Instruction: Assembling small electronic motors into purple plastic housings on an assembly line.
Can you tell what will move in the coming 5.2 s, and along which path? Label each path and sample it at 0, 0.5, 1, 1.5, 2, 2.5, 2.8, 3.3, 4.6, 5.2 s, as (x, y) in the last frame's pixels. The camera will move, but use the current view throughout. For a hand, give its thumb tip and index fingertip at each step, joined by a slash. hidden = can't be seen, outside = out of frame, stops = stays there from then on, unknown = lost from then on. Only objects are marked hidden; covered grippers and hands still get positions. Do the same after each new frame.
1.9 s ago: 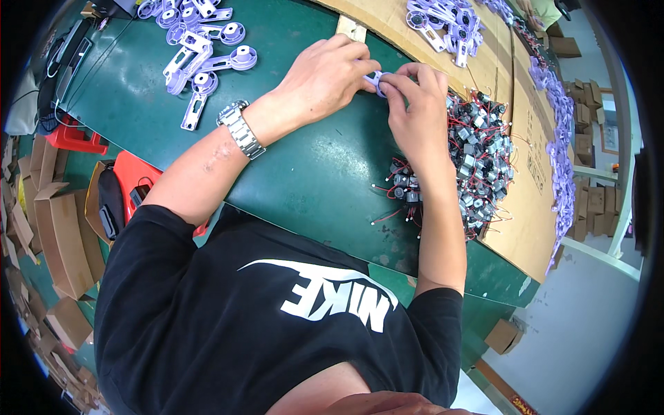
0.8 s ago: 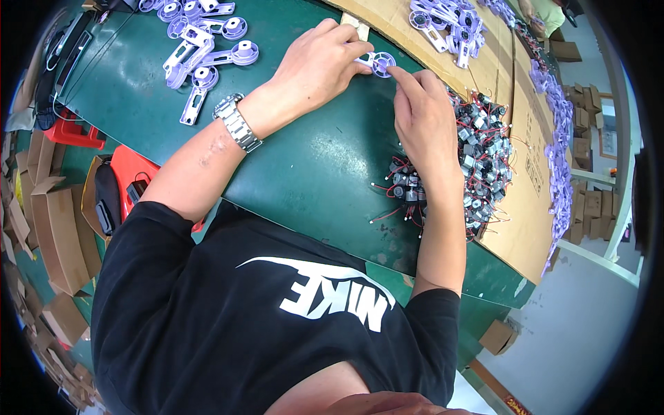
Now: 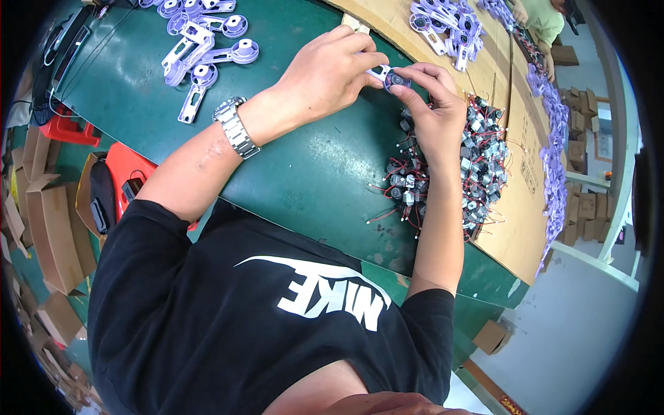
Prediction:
purple plastic housing: (382, 74) (383, 71) (386, 76) (390, 87) (390, 79) (391, 77) (394, 81) hidden hidden hidden
purple plastic housing: (229, 54) (229, 54) (229, 54) (229, 54) (229, 54) (229, 54) (229, 54) (235, 41) (367, 52) (386, 64)
purple plastic housing: (187, 62) (187, 62) (187, 62) (187, 62) (187, 62) (187, 62) (187, 62) hidden (274, 91) (269, 85)
small motor with wires: (397, 80) (400, 78) (401, 81) (405, 92) (404, 84) (407, 82) hidden hidden hidden hidden
small motor with wires: hidden hidden hidden hidden hidden hidden hidden (397, 119) (397, 119) (377, 105)
left hand: (372, 80)/(383, 62) (371, 74)/(384, 59) (371, 76)/(390, 63) (376, 90)/(393, 77) (378, 83)/(392, 67) (379, 82)/(391, 66) (380, 83)/(391, 57) (224, 52)/(225, 33) (361, 55)/(369, 43) (380, 67)/(381, 62)
right hand: (395, 89)/(400, 72) (395, 91)/(403, 72) (394, 91)/(395, 66) (398, 93)/(394, 74) (398, 86)/(392, 73) (400, 84)/(393, 73) (407, 75)/(398, 69) (439, 89)/(438, 74) (398, 109)/(399, 85) (424, 83)/(412, 87)

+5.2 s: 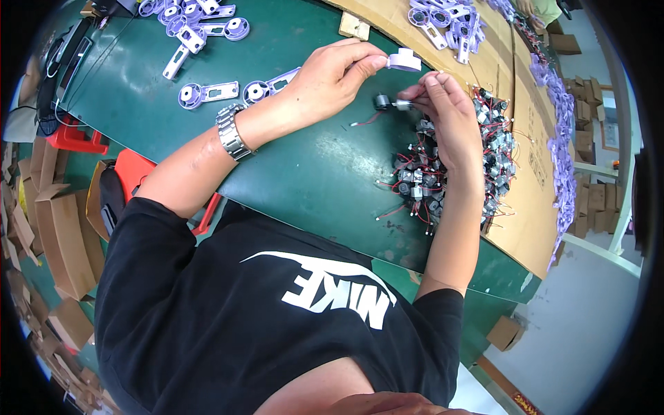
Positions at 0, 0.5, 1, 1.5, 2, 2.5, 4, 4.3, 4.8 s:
purple plastic housing: (389, 61) (384, 75) (388, 65) (380, 58) (391, 84) (388, 93) (387, 80) (388, 81) (385, 88)
small motor with wires: (403, 105) hidden hidden hidden hidden hidden (406, 95) (414, 92) (407, 92)
left hand: (383, 65)/(384, 60) (382, 65)/(380, 73) (399, 81)/(390, 85) (396, 79)/(380, 87) (388, 100)/(390, 81) (388, 104)/(390, 90) (389, 92)/(392, 71) (388, 89)/(394, 88) (388, 95)/(387, 100)
right hand: (428, 78)/(416, 83) (435, 88)/(433, 78) (407, 100)/(413, 100) (403, 99)/(408, 90) (417, 104)/(417, 93) (419, 111)/(415, 93) (401, 105)/(410, 86) (415, 99)/(417, 84) (412, 102)/(414, 82)

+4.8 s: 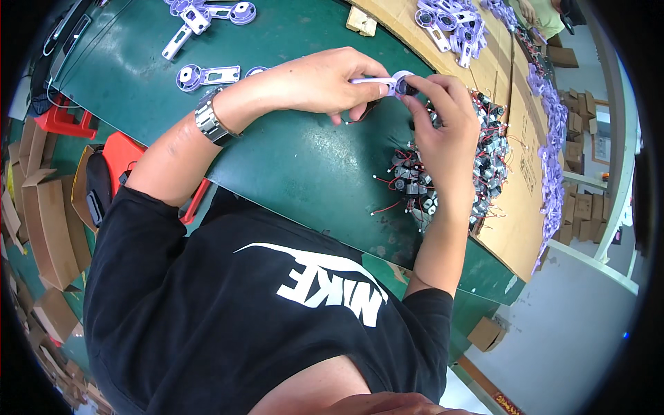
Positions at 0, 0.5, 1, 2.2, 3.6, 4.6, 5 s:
purple plastic housing: (389, 83) (389, 97) (395, 90) (402, 85) (460, 21) hidden hidden
purple plastic housing: (267, 73) (267, 73) (267, 73) (267, 73) (267, 73) (412, 58) (416, 67)
small motor with wires: (410, 88) (407, 102) (411, 99) (419, 98) hidden hidden hidden
left hand: (391, 90)/(389, 95) (394, 64)/(383, 103) (372, 81)/(376, 86) (396, 86)/(399, 83) (316, 25)/(306, 15) (410, 44)/(417, 43) (412, 55)/(420, 54)
right hand: (414, 99)/(418, 79) (414, 101)/(402, 85) (417, 98)/(406, 83) (414, 92)/(402, 82) (434, 69)/(435, 48) (435, 81)/(436, 77) (427, 89)/(427, 90)

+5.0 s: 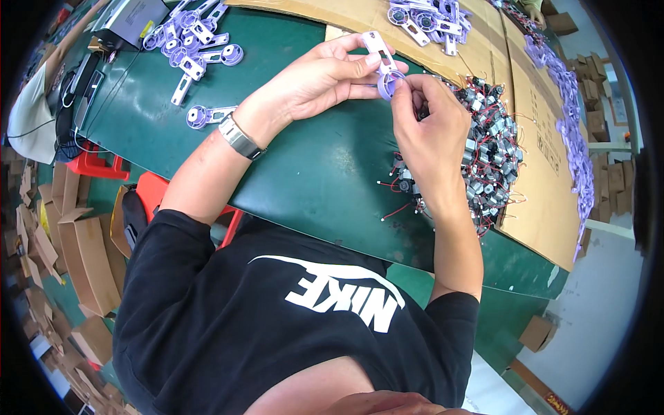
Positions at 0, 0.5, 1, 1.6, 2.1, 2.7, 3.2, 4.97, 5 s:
purple plastic housing: (385, 65) (391, 72) (390, 69) (386, 68) (381, 56) (388, 65) (384, 64) (393, 76) (394, 77)
left hand: (377, 55)/(391, 52) (385, 68)/(398, 56) (386, 67)/(397, 52) (386, 66)/(395, 54) (380, 61)/(383, 41) (390, 76)/(395, 51) (388, 74)/(391, 50) (389, 79)/(400, 56) (389, 79)/(400, 55)
right hand: (403, 83)/(405, 85) (401, 87)/(399, 92) (407, 90)/(408, 78) (403, 95)/(404, 80) (407, 89)/(411, 75) (396, 96)/(410, 79) (406, 90)/(409, 79) (404, 101)/(391, 79) (405, 101)/(392, 79)

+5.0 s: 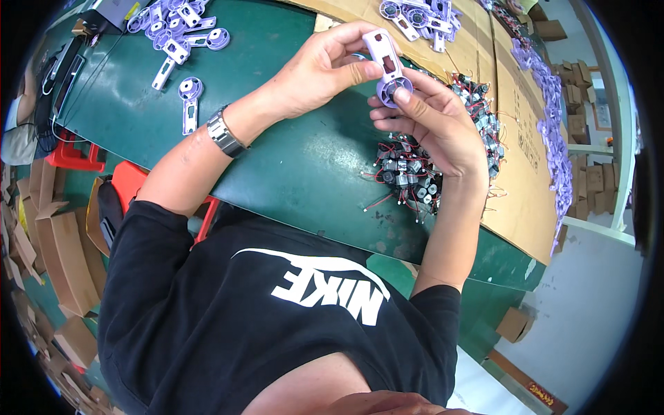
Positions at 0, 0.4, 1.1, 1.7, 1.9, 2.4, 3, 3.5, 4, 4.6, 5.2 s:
purple plastic housing: (190, 105) (190, 105) (190, 105) (190, 105) (190, 105) (259, 49) (342, 53) (344, 50) (337, 51) (346, 54) (348, 55)
small motor with wires: hidden hidden hidden hidden hidden hidden hidden (431, 83) (400, 72) (367, 64) (353, 120)
left hand: (382, 70)/(393, 49) (382, 69)/(394, 48) (382, 69)/(395, 49) (286, 18)/(263, 18) (212, 72)/(167, 89) (267, 56)/(257, 54) (339, 54)/(352, 54) (346, 54)/(352, 48) (341, 55)/(355, 48) (370, 79)/(362, 66) (356, 77)/(370, 56)
right hand: (396, 93)/(382, 71) (393, 91)/(384, 70) (396, 78)/(386, 62) (354, 62)/(372, 38) (351, 70)/(360, 62) (418, 97)/(406, 82) (429, 112)/(414, 88) (419, 100)/(422, 83) (407, 58)/(415, 48) (384, 57)/(382, 50) (397, 67)/(394, 73)

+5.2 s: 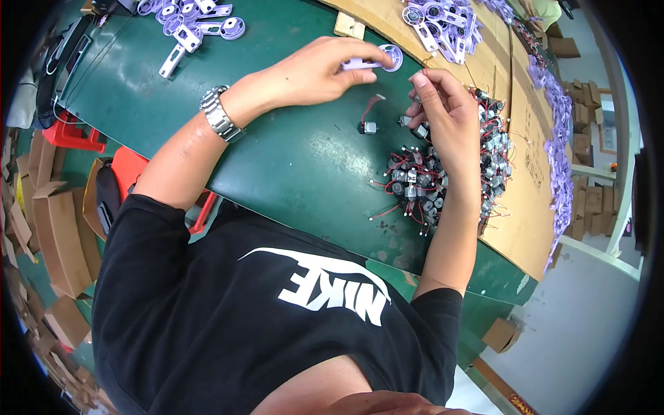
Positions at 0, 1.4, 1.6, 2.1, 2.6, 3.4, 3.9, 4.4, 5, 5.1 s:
purple plastic housing: (372, 61) (388, 72) (388, 71) (385, 67) (387, 47) (382, 42) (388, 51) (389, 58) (397, 83) (396, 82)
small motor with wires: hidden hidden hidden hidden hidden hidden (408, 63) (410, 70) (415, 90) (414, 88)
left hand: (376, 84)/(392, 64) (382, 75)/(397, 64) (384, 76)/(399, 65) (380, 70)/(391, 61) (381, 53)/(392, 41) (378, 53)/(383, 33) (381, 61)/(386, 45) (376, 65)/(385, 53) (383, 87)/(395, 77) (384, 84)/(393, 76)
right hand: (419, 78)/(414, 84) (418, 84)/(420, 79) (410, 84)/(412, 77) (406, 93)/(414, 78) (360, 87)/(378, 67) (408, 79)/(414, 56) (405, 72)/(412, 54) (404, 78)/(414, 62) (405, 94)/(403, 75) (402, 89)/(400, 73)

